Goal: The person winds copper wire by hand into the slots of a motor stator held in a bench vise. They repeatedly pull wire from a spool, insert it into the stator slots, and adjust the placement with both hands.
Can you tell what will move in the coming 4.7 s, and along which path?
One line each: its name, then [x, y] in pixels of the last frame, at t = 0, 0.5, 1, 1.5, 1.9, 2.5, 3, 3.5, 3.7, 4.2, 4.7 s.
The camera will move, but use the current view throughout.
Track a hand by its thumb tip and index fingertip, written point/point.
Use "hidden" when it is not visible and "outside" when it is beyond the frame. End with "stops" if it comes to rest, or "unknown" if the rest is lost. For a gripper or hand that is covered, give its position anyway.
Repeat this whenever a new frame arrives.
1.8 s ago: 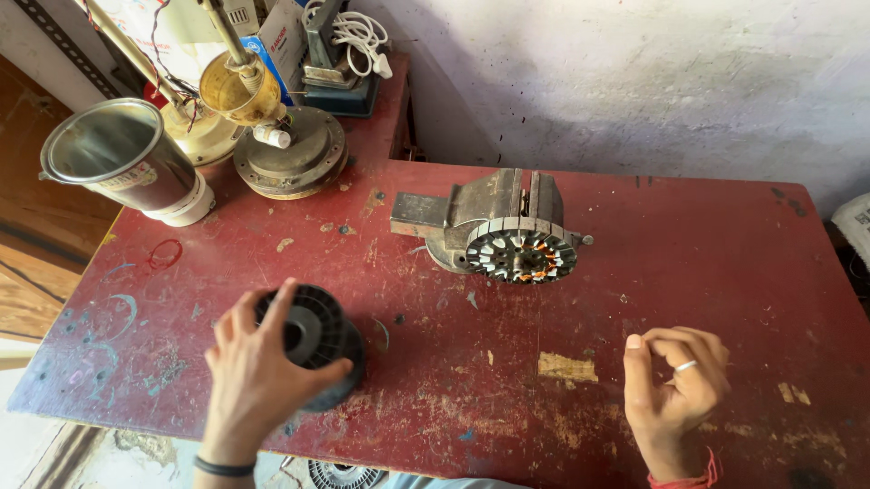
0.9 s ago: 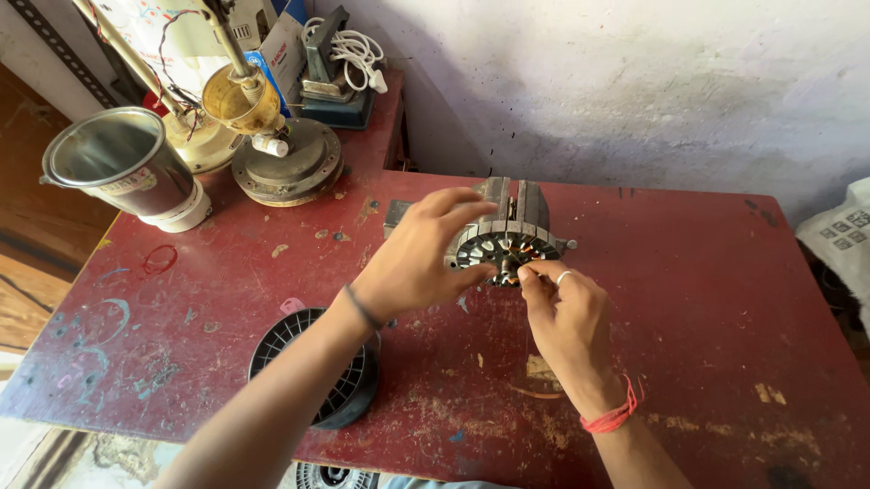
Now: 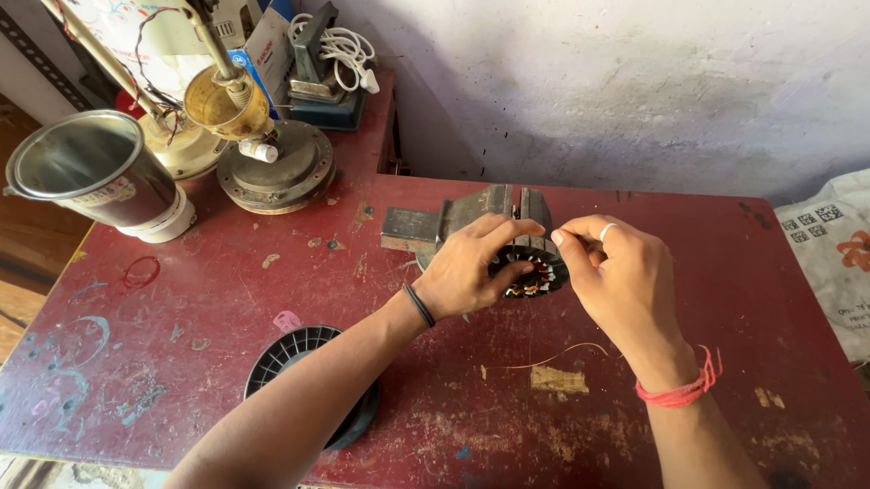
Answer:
thin copper wire strand: [557, 236] [551, 225] [532, 261] [516, 258] [512, 283] [500, 330] [514, 333] [515, 280] [514, 303] [523, 323] [530, 267]
left hand: [530, 268]/[539, 228] [529, 269]/[544, 233] [485, 262]/[513, 206] [482, 267]/[513, 229] [486, 268]/[508, 238] [513, 264]/[515, 236] [521, 274]/[517, 241] [509, 278]/[460, 302] [522, 296]/[483, 325] [522, 343]/[497, 357] [524, 263]/[535, 284]
right hand: [562, 235]/[564, 234] [555, 222]/[561, 221] [535, 261]/[536, 255] [520, 261]/[521, 256] [515, 284]/[515, 284] [505, 336]/[499, 336] [542, 275]/[577, 225] [525, 266]/[545, 224] [528, 261]/[547, 226] [515, 283]/[510, 271] [537, 275]/[535, 262]

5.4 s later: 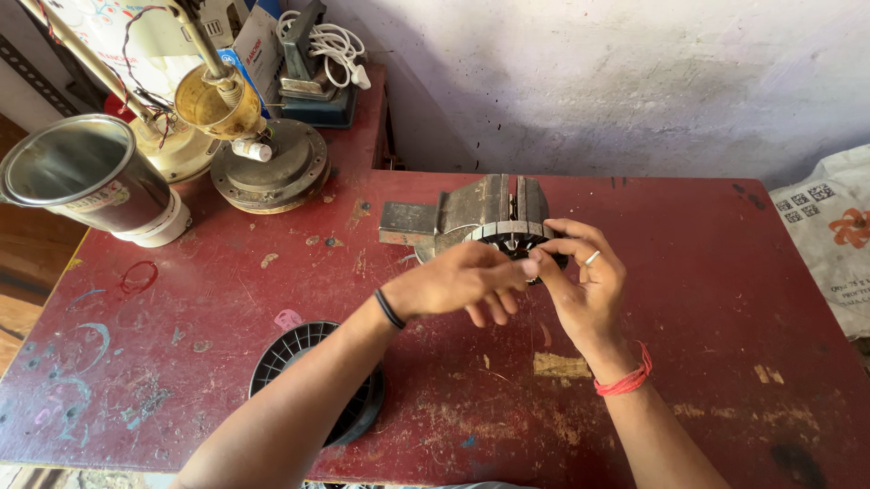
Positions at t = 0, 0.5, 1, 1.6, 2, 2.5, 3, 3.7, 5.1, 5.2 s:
thin copper wire strand: [531, 262] [518, 240] [516, 241] [516, 245] [521, 250] [527, 262] [526, 281] [524, 299] [534, 308] [535, 290]
left hand: [518, 268]/[512, 291] [506, 227]/[524, 261] [508, 229]/[514, 266] [515, 238]/[514, 280] [520, 247]/[517, 289] [527, 256]/[520, 290] [520, 278]/[508, 308] [527, 300]/[509, 322] [537, 314]/[488, 334] [537, 287]/[517, 310]
right hand: [537, 255]/[540, 247] [537, 252]/[543, 245] [528, 247]/[533, 215] [525, 243]/[521, 222] [528, 244]/[516, 227] [526, 251]/[519, 231] [525, 258]/[521, 238] stops

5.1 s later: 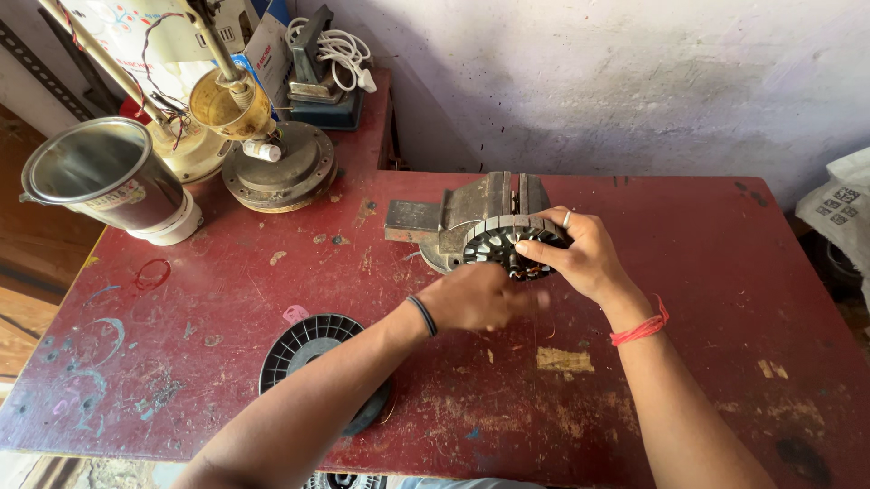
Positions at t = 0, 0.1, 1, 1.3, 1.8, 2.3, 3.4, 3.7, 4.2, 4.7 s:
thin copper wire strand: [536, 299] [536, 280] [535, 351] [535, 346] [529, 253] [522, 245] [530, 299] [532, 316] [529, 328] [527, 329]
left hand: [538, 304]/[490, 324] [538, 276]/[518, 300] [542, 415]/[513, 428] [540, 400]/[526, 416] [527, 247]/[527, 292] [521, 240]/[522, 285] [532, 294]/[522, 329] [539, 314]/[515, 350] [543, 338]/[518, 362] [531, 340]/[520, 369]
right hand: [524, 246]/[526, 230] [524, 246]/[525, 232] [526, 258]/[535, 231] [519, 267]/[520, 255] [540, 249]/[544, 240] [537, 240]/[544, 210] [526, 251]/[526, 229] stops

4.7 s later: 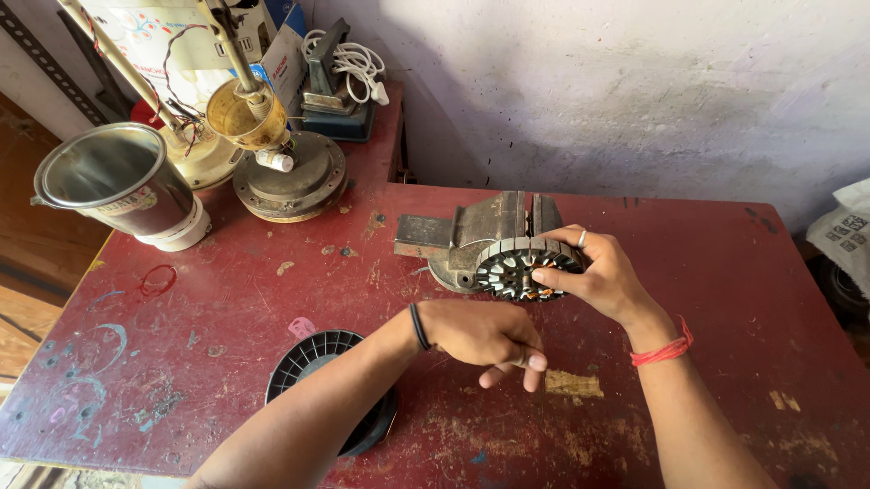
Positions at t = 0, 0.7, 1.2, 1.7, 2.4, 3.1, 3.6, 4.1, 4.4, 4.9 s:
thin copper wire strand: [540, 350] [541, 368] [533, 320] [531, 330] [529, 320] [484, 411] [510, 294] [522, 362] [531, 352] [538, 330]
left hand: [544, 362]/[531, 391] [546, 415]/[523, 432] [524, 258]/[505, 242] [535, 265]/[536, 223] [515, 248]/[530, 226] [531, 262]/[535, 229] [517, 263]/[527, 225] [541, 307]/[513, 328] [530, 346]/[514, 363] [541, 349]/[530, 370]
right hand: [539, 275]/[536, 248] [536, 274]/[533, 252] [535, 270]/[535, 249] [542, 261]/[544, 244] [528, 293]/[519, 294] [475, 430]/[473, 422] [517, 291]/[516, 294] [510, 409]/[509, 408] [536, 379]/[525, 355] [542, 302]/[533, 290]

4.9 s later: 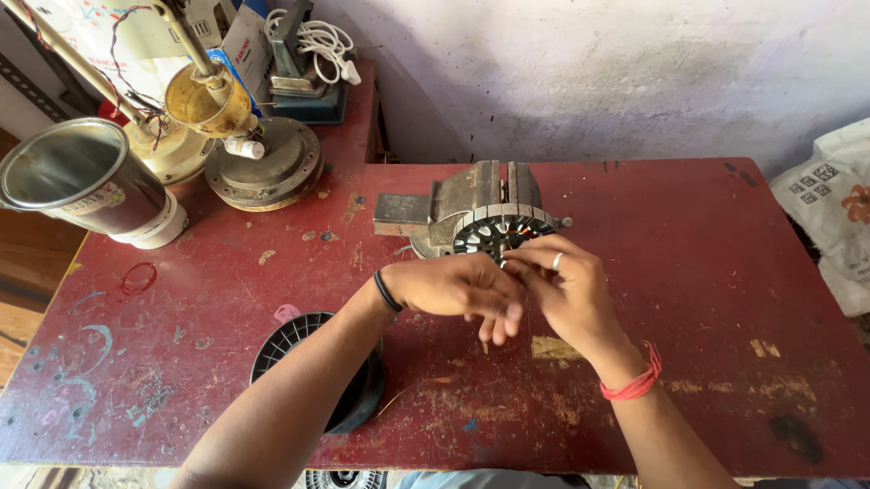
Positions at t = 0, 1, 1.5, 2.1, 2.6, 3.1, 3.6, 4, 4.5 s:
black spool of copper wire: [318, 371] [318, 371] [318, 371] [373, 342] [321, 279] [354, 351] [324, 262] [316, 274] [208, 298]
thin copper wire strand: [511, 292] [517, 234] [526, 310] [511, 296] [511, 296] [490, 313] [468, 330] [450, 344] [583, 266]
left hand: [516, 312]/[509, 333] [512, 230]/[501, 248] [423, 272]/[420, 202] [379, 391]/[350, 262] [251, 291]/[282, 249] [237, 316]/[296, 270] [234, 301]/[283, 252] [273, 291]/[241, 249] [129, 313]/[165, 247]
right hand: [517, 267]/[508, 256] [528, 246]/[525, 226] [531, 316]/[529, 314] [432, 399]/[409, 332] [466, 393]/[454, 327] [437, 350]/[460, 221] [408, 388]/[370, 341] [474, 358]/[477, 385] [601, 264]/[600, 284]

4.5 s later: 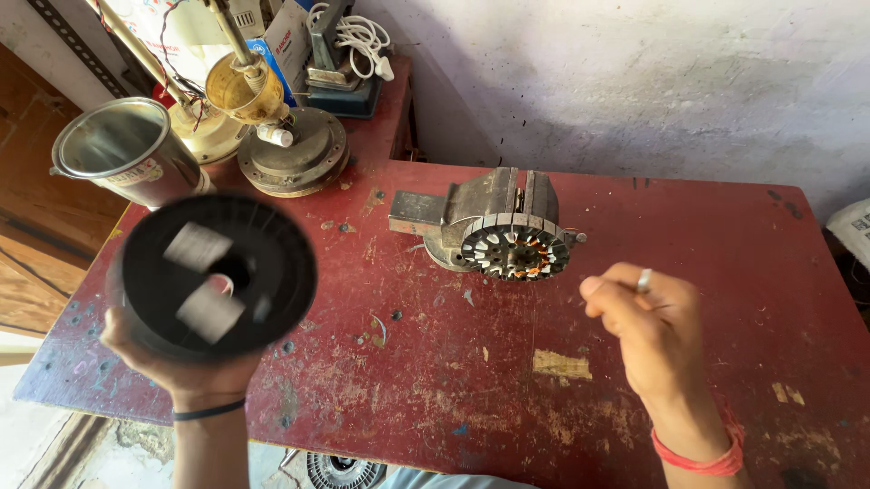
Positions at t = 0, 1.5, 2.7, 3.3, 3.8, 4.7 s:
black spool of copper wire: [209, 281] [317, 353] stops
thin copper wire strand: [585, 289] [556, 280] [559, 207] [555, 197] [531, 233] [508, 259]
left hand: [129, 291]/[173, 231] [513, 254]/[526, 179] [526, 248]/[528, 214] [522, 252]/[543, 219] [474, 242]/[509, 196] [479, 239]/[503, 218]
right hand: [598, 291]/[595, 311] [558, 284]/[559, 286] [560, 202]/[558, 211] [552, 193]/[554, 195] [527, 233]/[526, 229] [501, 262]/[503, 262]

